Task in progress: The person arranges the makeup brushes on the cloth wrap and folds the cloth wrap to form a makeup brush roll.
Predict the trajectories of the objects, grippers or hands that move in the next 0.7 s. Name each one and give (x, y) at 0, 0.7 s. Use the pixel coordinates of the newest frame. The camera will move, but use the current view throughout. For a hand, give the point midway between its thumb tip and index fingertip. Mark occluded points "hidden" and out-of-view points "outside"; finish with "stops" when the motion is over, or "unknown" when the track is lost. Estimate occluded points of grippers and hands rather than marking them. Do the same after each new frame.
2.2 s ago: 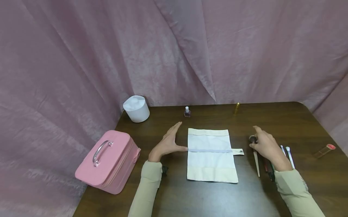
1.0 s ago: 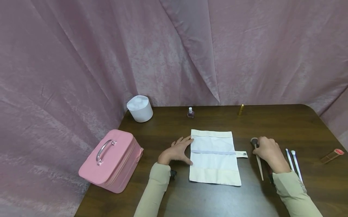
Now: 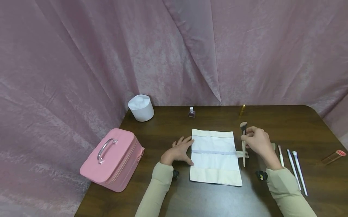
cream-handled angled makeup brush: (244, 143) (232, 130)
right hand: (241, 134) (231, 121)

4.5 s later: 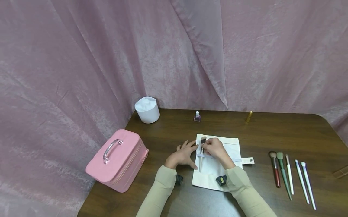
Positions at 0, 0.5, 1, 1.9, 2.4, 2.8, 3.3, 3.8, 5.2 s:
right hand: (202, 146) (203, 149) (202, 151) (203, 147) (214, 140) (219, 138) (234, 136) (252, 143) (271, 160)

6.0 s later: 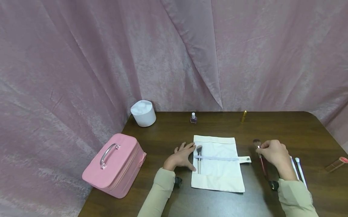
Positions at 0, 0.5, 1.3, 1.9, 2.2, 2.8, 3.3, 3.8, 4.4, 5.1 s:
red-handled makeup brush: (261, 159) (254, 147) (239, 138) (229, 135) (225, 136) (217, 141) (214, 143) (211, 149) (210, 152) (208, 157)
right hand: (256, 150) (251, 139) (239, 131) (230, 131) (225, 132) (217, 136) (213, 139) (210, 143) (209, 145) (207, 150)

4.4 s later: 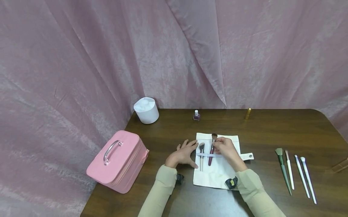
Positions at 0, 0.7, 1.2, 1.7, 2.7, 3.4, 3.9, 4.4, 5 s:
red-handled makeup brush: (212, 149) (211, 155) (210, 160) stops
right hand: (211, 143) (210, 148) (211, 152) (211, 153) (231, 138) (253, 135) (274, 140) (280, 152) (281, 158)

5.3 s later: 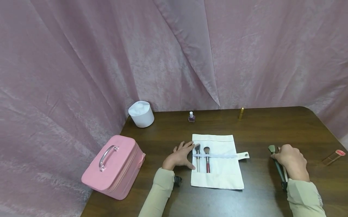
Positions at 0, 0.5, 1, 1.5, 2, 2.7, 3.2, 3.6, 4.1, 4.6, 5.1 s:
green makeup brush: (278, 166) (276, 165) (270, 162) (265, 149) (263, 137) (249, 130) (237, 133) (229, 137) (227, 140) (221, 144) (217, 149)
right hand: (274, 156) (271, 158) (264, 155) (261, 142) (262, 129) (252, 124) (239, 128) (231, 132) (227, 135) (221, 138) (215, 142)

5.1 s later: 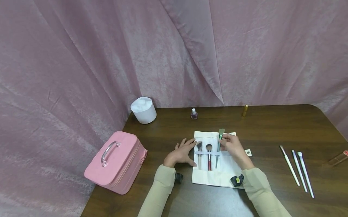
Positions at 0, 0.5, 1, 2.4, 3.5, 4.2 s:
green makeup brush: (219, 147) (217, 151) (216, 152) (218, 156) stops
right hand: (218, 140) (215, 144) (215, 145) (217, 149) (223, 140) (255, 140)

